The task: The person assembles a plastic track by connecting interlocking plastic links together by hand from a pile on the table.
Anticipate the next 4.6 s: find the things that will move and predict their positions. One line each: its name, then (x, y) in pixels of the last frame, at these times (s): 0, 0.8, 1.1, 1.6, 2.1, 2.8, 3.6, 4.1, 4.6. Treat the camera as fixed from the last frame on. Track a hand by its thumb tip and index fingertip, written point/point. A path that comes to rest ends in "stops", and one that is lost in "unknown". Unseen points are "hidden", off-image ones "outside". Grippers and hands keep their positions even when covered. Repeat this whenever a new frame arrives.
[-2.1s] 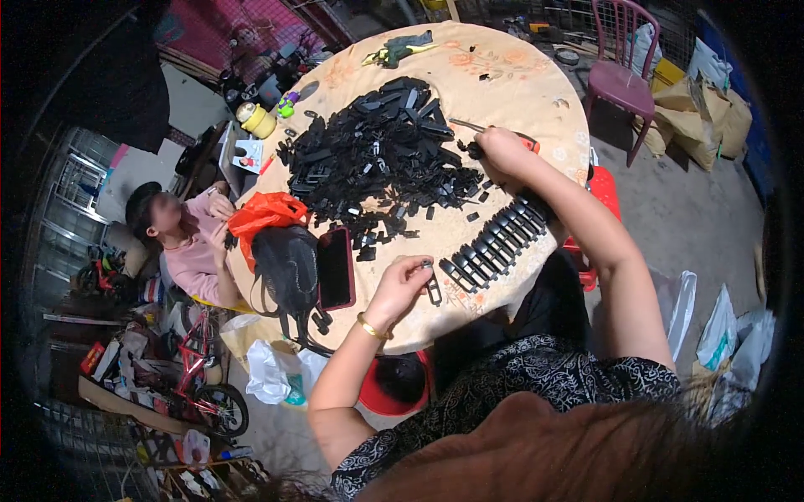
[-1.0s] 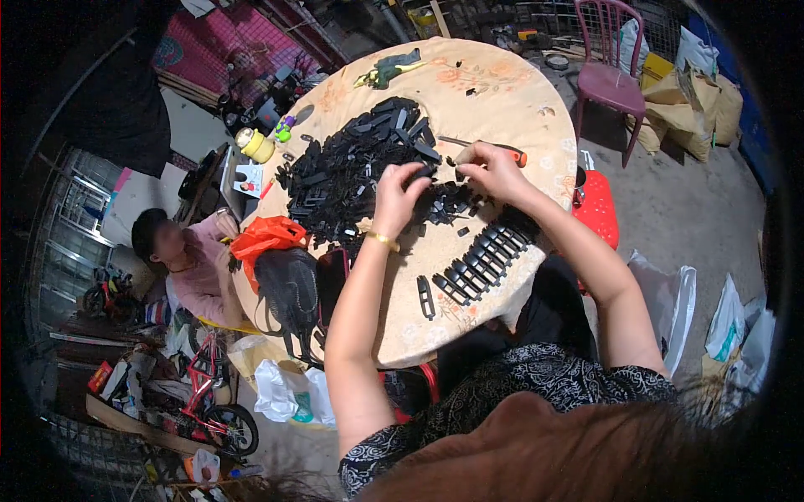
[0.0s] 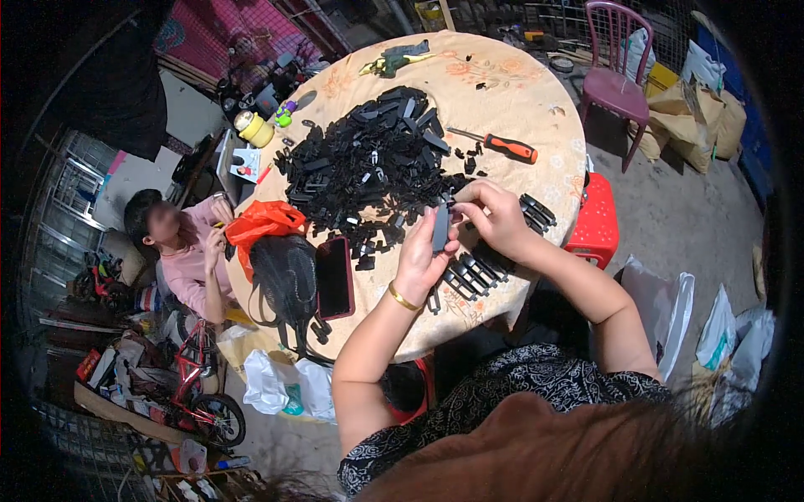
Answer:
black plastic track link: (433, 299) (433, 299) (433, 299) (433, 299) (433, 299) (448, 294) stops
black plastic track link: (441, 227) (447, 231) (450, 232) (452, 234) (419, 244) (430, 293) (415, 290) (435, 298) (438, 298)
left hand: (429, 207)/(446, 206) (439, 214)/(452, 202) (440, 213)/(452, 201) (447, 218)/(457, 203) (415, 223)/(415, 214) (420, 278)/(427, 278) (408, 302)/(407, 281) (433, 305)/(421, 280) (433, 217)/(421, 185)
right hand: (463, 205)/(465, 201) (463, 219)/(459, 207) (461, 217)/(457, 204) (463, 220)/(456, 207) (452, 262)/(445, 219) (456, 308)/(427, 260) (493, 183)/(493, 175) (445, 149)/(438, 142) (445, 200)/(418, 174)

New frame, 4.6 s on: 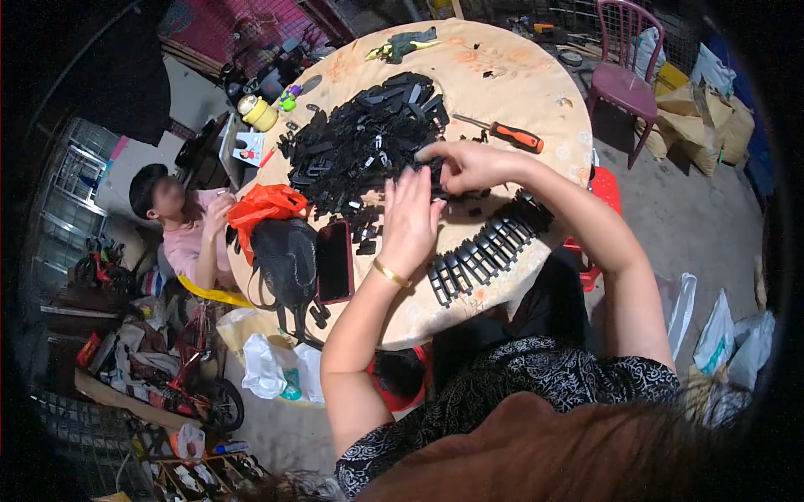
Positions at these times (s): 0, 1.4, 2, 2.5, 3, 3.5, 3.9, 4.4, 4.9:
black plastic track link: (427, 173) (447, 208) (460, 213) (459, 217) (523, 180) (547, 191) stops
black plastic track link: hidden hidden hidden hidden hidden hidden (422, 139) (427, 182) (452, 199)
left hand: (438, 202)/(426, 170) (436, 196)/(453, 190) (446, 201)/(460, 193) (448, 203)/(460, 194) (458, 183)/(467, 180) (433, 139)/(422, 135) (428, 135)/(419, 138) (422, 182)/(427, 170) (444, 199)/(445, 178)
right hand: (450, 186)/(424, 159) (484, 163)/(474, 155) (468, 195)/(462, 188) (469, 211)/(463, 198) (522, 188)/(517, 164) (535, 175)/(535, 169) (490, 182)/(485, 178) (488, 184)/(481, 178) (462, 186)/(456, 176)

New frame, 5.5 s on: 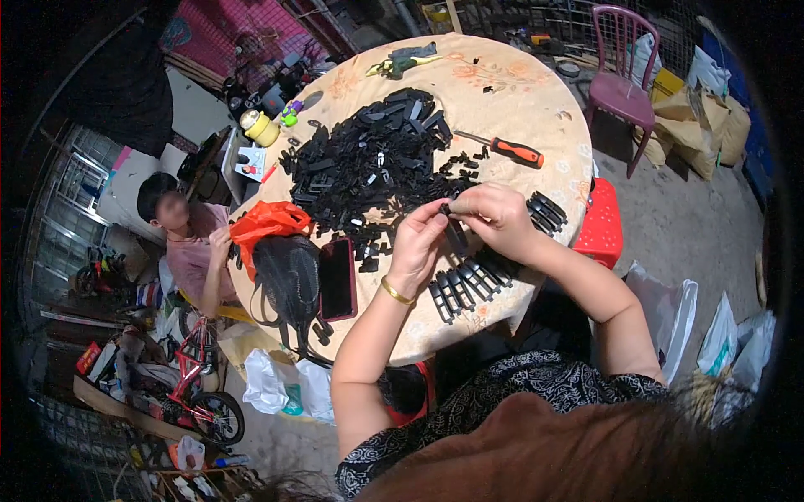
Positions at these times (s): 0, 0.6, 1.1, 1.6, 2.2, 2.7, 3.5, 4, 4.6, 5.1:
black plastic track link: (455, 231) (455, 213) (564, 196) hidden hidden hidden (559, 204) stops
black plastic track link: hidden hidden hidden hidden (412, 200) (430, 203) (463, 238) (467, 235) (569, 199) (567, 198)
left hand: (444, 215)/(447, 199) (447, 211)/(448, 195) (432, 156)/(423, 156) (415, 157)/(408, 160) (398, 193)/(418, 186) (417, 200)/(428, 182) (450, 222)/(466, 206) (459, 218)/(469, 204) (434, 160)/(423, 159) (414, 150)/(405, 153)
right hand: (461, 215)/(457, 205) (466, 240)/(459, 211) (564, 197)/(564, 187) (506, 186)/(503, 176) (475, 171)/(473, 171) (469, 169)/(466, 163) (469, 220)/(466, 210) (475, 244)/(470, 219) (564, 195)/(561, 185) (494, 170)/(492, 165)

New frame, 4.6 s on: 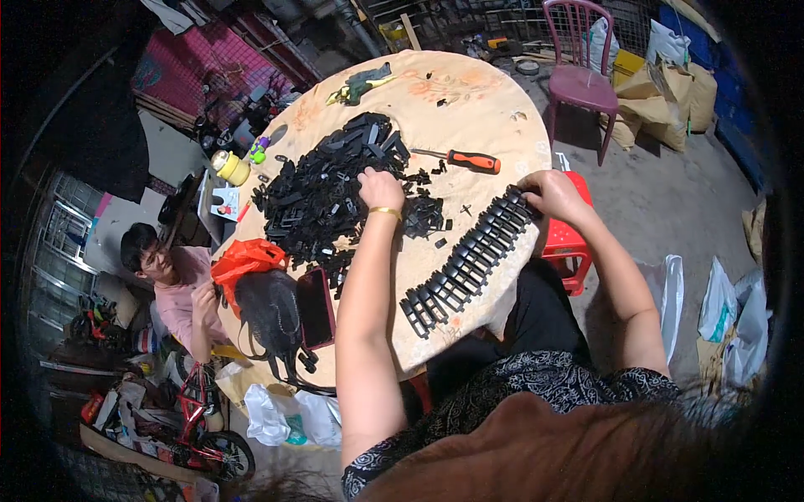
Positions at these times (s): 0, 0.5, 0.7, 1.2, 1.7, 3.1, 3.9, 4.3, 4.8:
orange and black screwdriver: (460, 158) (460, 158) (460, 158) (460, 158) (460, 158) (486, 112) (492, 137) (490, 139) (484, 138)
black plastic track link: hidden (367, 177) (373, 200) (392, 233) (410, 240) (527, 194) hidden hidden hidden
left hand: (396, 180)/(385, 181) (374, 174)/(366, 179) (364, 197)/(376, 198) (379, 229)/(395, 216) (403, 236)/(412, 217) (401, 316)/(394, 298) (513, 127)/(510, 127) (504, 129)/(511, 143) (498, 124)/(502, 139)
right hand: (527, 195)/(523, 186) (453, 183)/(452, 178) (438, 174)/(436, 169) (414, 208)/(413, 201) (414, 227)/(411, 218) (482, 121)/(478, 118) (483, 157)/(484, 153) (483, 162)/(481, 157) (476, 160)/(476, 157)

